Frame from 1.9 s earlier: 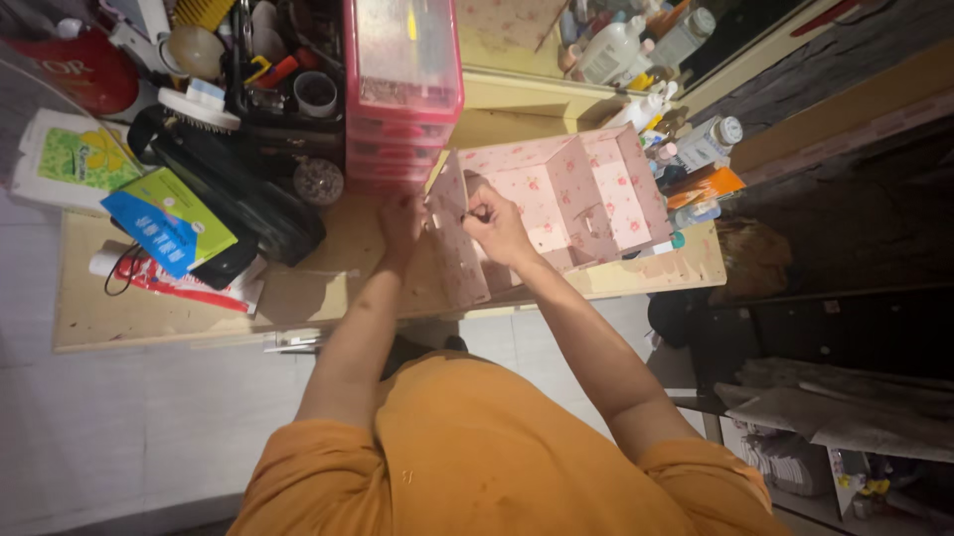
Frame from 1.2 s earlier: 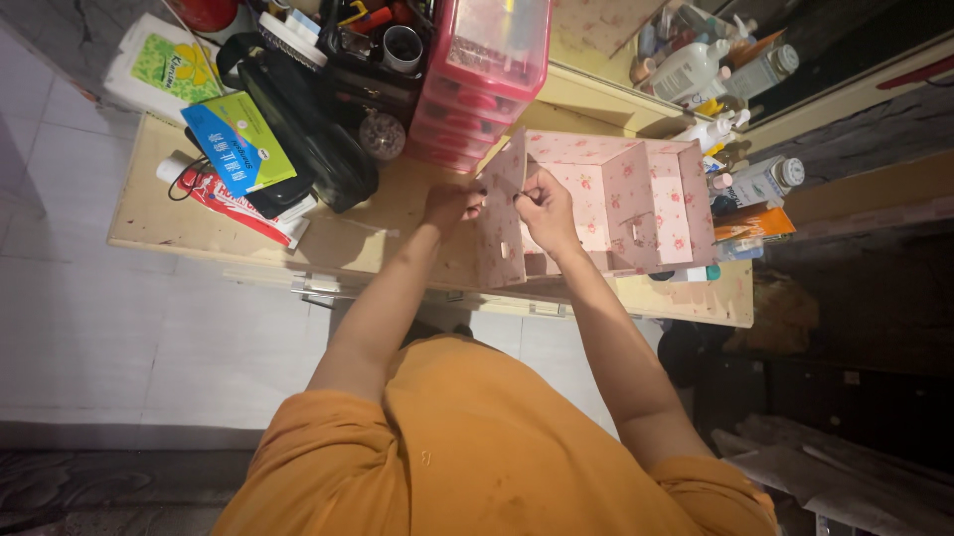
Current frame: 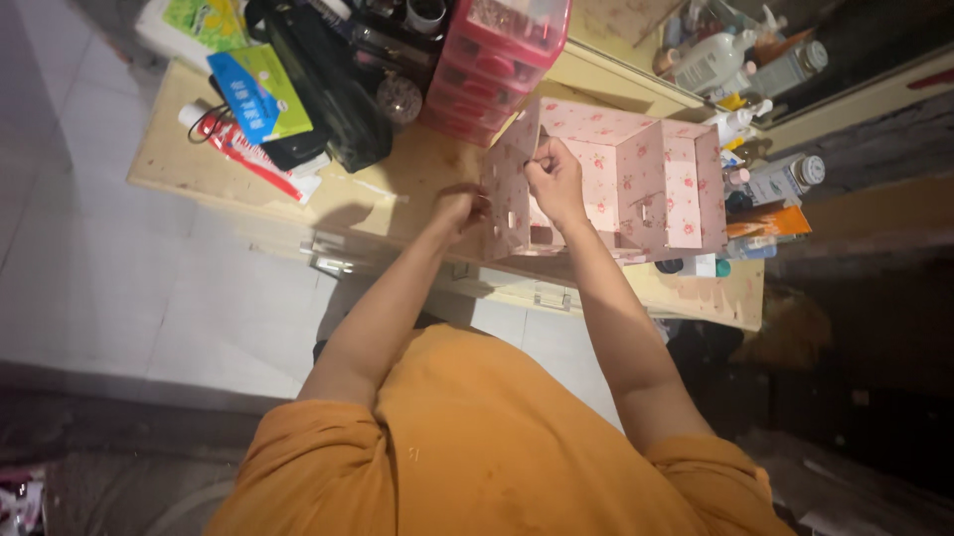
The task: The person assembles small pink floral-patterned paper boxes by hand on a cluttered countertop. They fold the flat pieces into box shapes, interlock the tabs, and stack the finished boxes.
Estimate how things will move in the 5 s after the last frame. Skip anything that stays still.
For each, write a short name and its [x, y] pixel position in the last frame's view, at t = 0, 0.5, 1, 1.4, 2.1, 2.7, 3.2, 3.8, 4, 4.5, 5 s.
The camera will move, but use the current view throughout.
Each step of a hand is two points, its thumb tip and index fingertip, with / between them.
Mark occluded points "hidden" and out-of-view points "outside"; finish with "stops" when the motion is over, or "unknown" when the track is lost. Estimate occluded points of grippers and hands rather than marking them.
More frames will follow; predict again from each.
pink floral slotted side panel: [511, 182] [513, 180] [512, 182] [513, 165] [512, 156] [512, 162] [513, 169] [516, 175] [513, 169] [531, 181] [524, 172]
left hand: [475, 194]/[485, 192] [507, 209]/[508, 206] [503, 204]/[506, 211] [491, 226]/[498, 213] [504, 226]/[507, 226] [494, 217]/[495, 216] [496, 220]/[500, 223] [496, 224]/[491, 222] [488, 228]/[482, 226] [476, 163]/[475, 166] [488, 169]/[482, 175]
right hand: [529, 165]/[536, 165] [533, 161]/[536, 160] [530, 161]/[533, 160] [547, 186]/[544, 186] [551, 200]/[551, 200] [553, 206]/[550, 208] [550, 205]/[549, 207] [517, 205]/[527, 199] [516, 197]/[527, 198] [545, 204]/[539, 205] [544, 197]/[540, 196]

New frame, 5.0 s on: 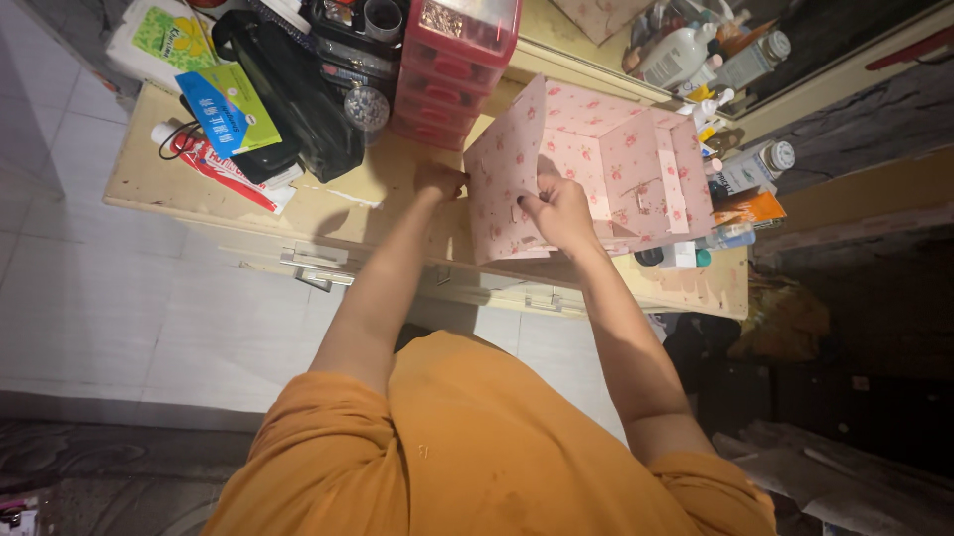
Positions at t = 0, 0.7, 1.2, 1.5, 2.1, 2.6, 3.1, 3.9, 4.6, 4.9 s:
pink floral organizer box: [593, 174] [594, 170] [593, 168] [590, 168] [593, 167] [587, 170] [592, 163] [582, 141] stops
pink floral slotted side panel: [505, 176] [515, 170] [515, 167] [511, 167] [504, 165] [486, 166] [477, 160] [478, 144] stops
pink floral slotted side panel: [695, 176] [697, 181] [697, 181] [696, 181] [697, 174] [694, 172] [690, 162] [685, 129] [685, 129] [688, 143]
left hand: [471, 176]/[465, 183] [465, 172]/[468, 180] [454, 192]/[455, 194] [472, 222]/[471, 224] [472, 217]/[465, 224] [454, 245]/[454, 247] [444, 110]/[451, 121] outside outside outside
right hand: [524, 198]/[520, 196] [528, 186]/[525, 188] [526, 184]/[525, 189] [520, 183]/[521, 190] [517, 186]/[521, 195] [501, 182]/[508, 183] [494, 158]/[512, 175] outside outside outside

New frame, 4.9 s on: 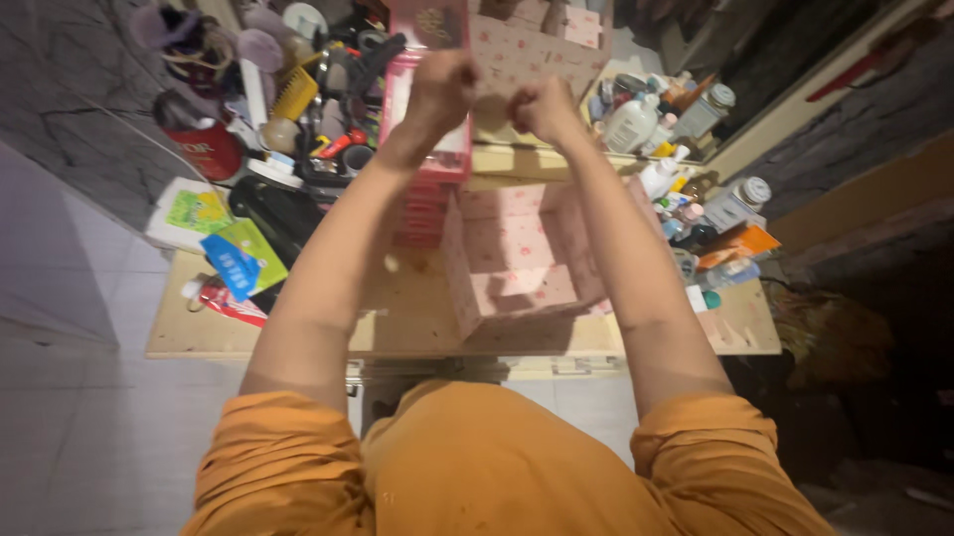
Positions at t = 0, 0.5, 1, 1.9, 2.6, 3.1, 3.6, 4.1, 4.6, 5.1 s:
pink floral organizer box: [540, 256] [551, 255] [561, 275] [540, 247] [526, 236] [523, 248] [497, 252] [528, 245] [477, 263] [493, 257]
pink floral slotted side panel: [458, 268] [454, 268] [450, 269] [476, 172] [458, 166] [442, 178] [423, 180] [445, 179] [406, 187] [417, 185]
pink floral slotted side panel: [641, 233] [651, 253] [664, 289] [598, 318] [598, 307] [613, 312] [582, 323] [627, 302] [564, 333] [583, 329]
left hand: [472, 80]/[474, 77] [524, 193]/[534, 186] [591, 255]/[580, 251] [555, 250]/[557, 237] [576, 230]/[555, 239] [559, 245]/[543, 248] [561, 246]/[543, 246] [565, 245]/[547, 245] [560, 250]/[541, 250] [567, 249]/[550, 251]
right hand: [522, 113]/[513, 114] [591, 199]/[587, 191] [614, 215]/[606, 211] [607, 227]/[603, 236] [556, 232]/[553, 228] [565, 243]/[567, 240] [510, 222]/[508, 221] [511, 212]/[509, 213] [479, 228]/[478, 228] [496, 217]/[501, 225]

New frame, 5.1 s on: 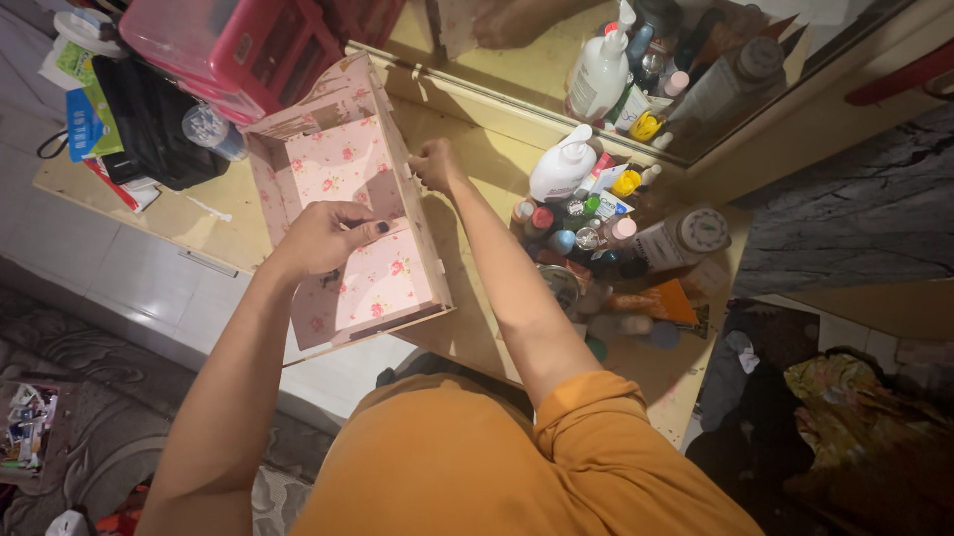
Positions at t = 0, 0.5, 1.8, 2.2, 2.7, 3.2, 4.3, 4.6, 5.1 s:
pink floral organizer box: [347, 211] [343, 214] [355, 232] [357, 229] [358, 231] [359, 230] [345, 215] stops
pink floral slotted side panel: [313, 101] [308, 107] [330, 141] [333, 136] [337, 133] [336, 135] [307, 107] stops
left hand: [383, 232]/[379, 226] [377, 244]/[380, 227] [388, 248]/[390, 235] [385, 246]/[390, 234] [374, 238]/[374, 233] [380, 235]/[378, 225] [365, 237]/[369, 226] stops
right hand: [409, 159]/[418, 169] [415, 169]/[413, 177] [450, 264]/[451, 271] [464, 259]/[457, 262] [452, 275]/[453, 273] [454, 269]/[454, 274] [421, 184]/[425, 192] [423, 178]/[428, 190] [422, 178]/[420, 183]

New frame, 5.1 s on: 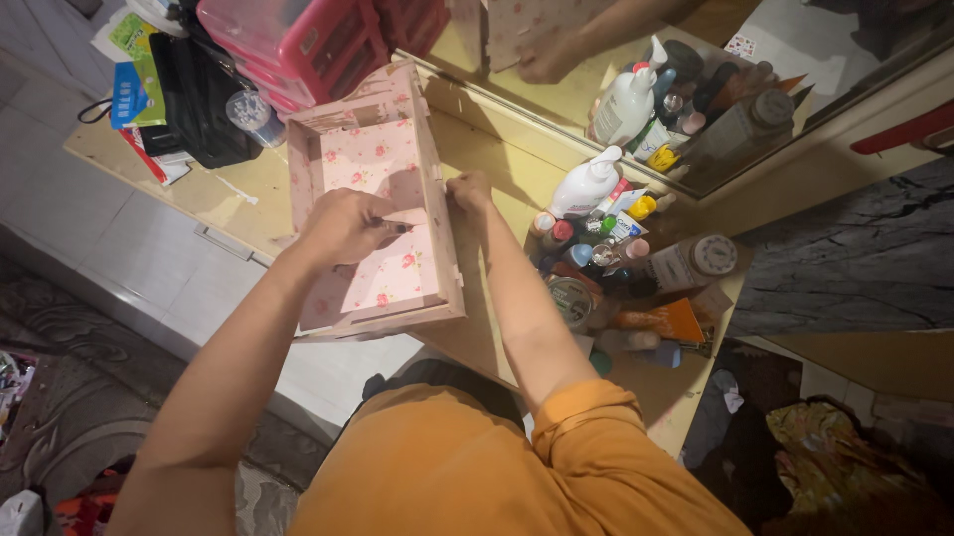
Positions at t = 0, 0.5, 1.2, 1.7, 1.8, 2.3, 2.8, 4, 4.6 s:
pink floral organizer box: [374, 211] [376, 217] [368, 222] [364, 234] [368, 237] [360, 249] [340, 252] [352, 239] [343, 239]
pink floral slotted side panel: [355, 101] [361, 106] [348, 109] [339, 126] [334, 131] [267, 176] [230, 183] [279, 159] [118, 104]
pink floral slotted side panel: [388, 320] [386, 323] [384, 328] [403, 338] [415, 340] [475, 306] [484, 314] [523, 311] [523, 311]
left hand: [400, 232]/[407, 218] [401, 235]/[405, 224] [391, 238]/[389, 234] [411, 250]/[403, 242] [420, 250]/[412, 242] [421, 231]/[435, 208] [411, 215]/[415, 214] [263, 177]/[268, 176] [99, 134]/[97, 128]
right hand: [450, 183]/[448, 188] [445, 186]/[447, 188] [441, 186]/[444, 190] [450, 192]/[451, 203] [455, 190]/[449, 188] [462, 110]/[454, 104] outside [406, 151]/[398, 138] [323, 109]/[321, 33]

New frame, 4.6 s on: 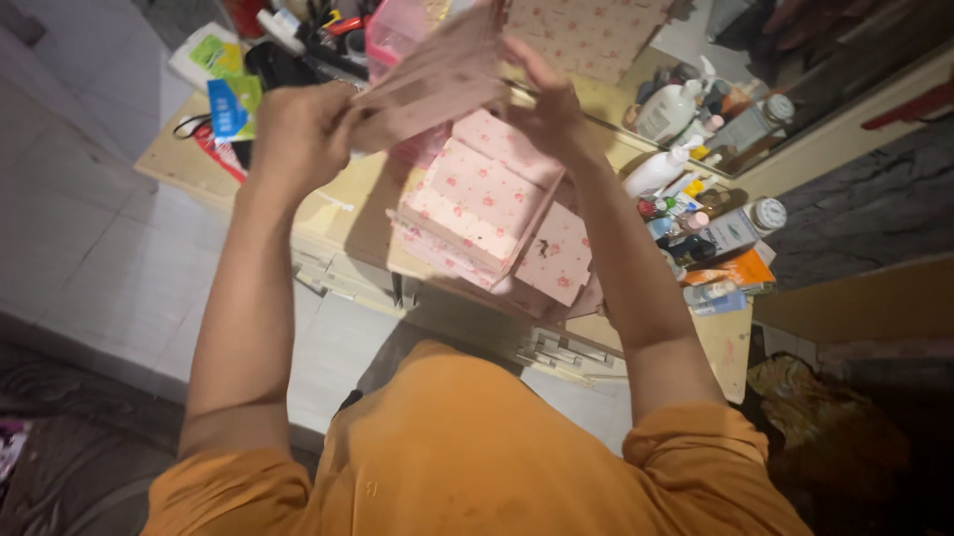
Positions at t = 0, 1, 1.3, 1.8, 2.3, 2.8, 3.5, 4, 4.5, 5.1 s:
pink floral organizer box: [499, 216] [525, 211] [520, 207] [525, 210] [526, 222] [527, 221] [522, 215] [524, 217] [519, 219] [520, 228]
pink floral slotted side panel: [425, 86] [531, 130] [530, 136] [564, 127] [569, 137] stops
pink floral slotted side panel: [589, 295] [589, 295] [589, 295] [589, 295] [603, 273] [602, 273] [602, 276] [604, 276] [610, 281] [612, 276]
left hand: [361, 117]/[357, 112] [489, 163]/[491, 162] [514, 171]/[510, 169] [560, 199]/[548, 186] [558, 205]/[569, 177] [554, 201]/[566, 185] [547, 193]/[548, 189] [546, 197]/[545, 190] [544, 204]/[544, 196] [542, 217]/[542, 212]
right hand: [497, 107]/[515, 48] [547, 128]/[537, 118] [541, 143]/[537, 122] [581, 137]/[575, 132] [625, 245]/[640, 218] [630, 237]/[642, 229] [629, 227]/[639, 229] [628, 232]/[644, 227] [638, 237]/[653, 229] [644, 219]/[663, 199]

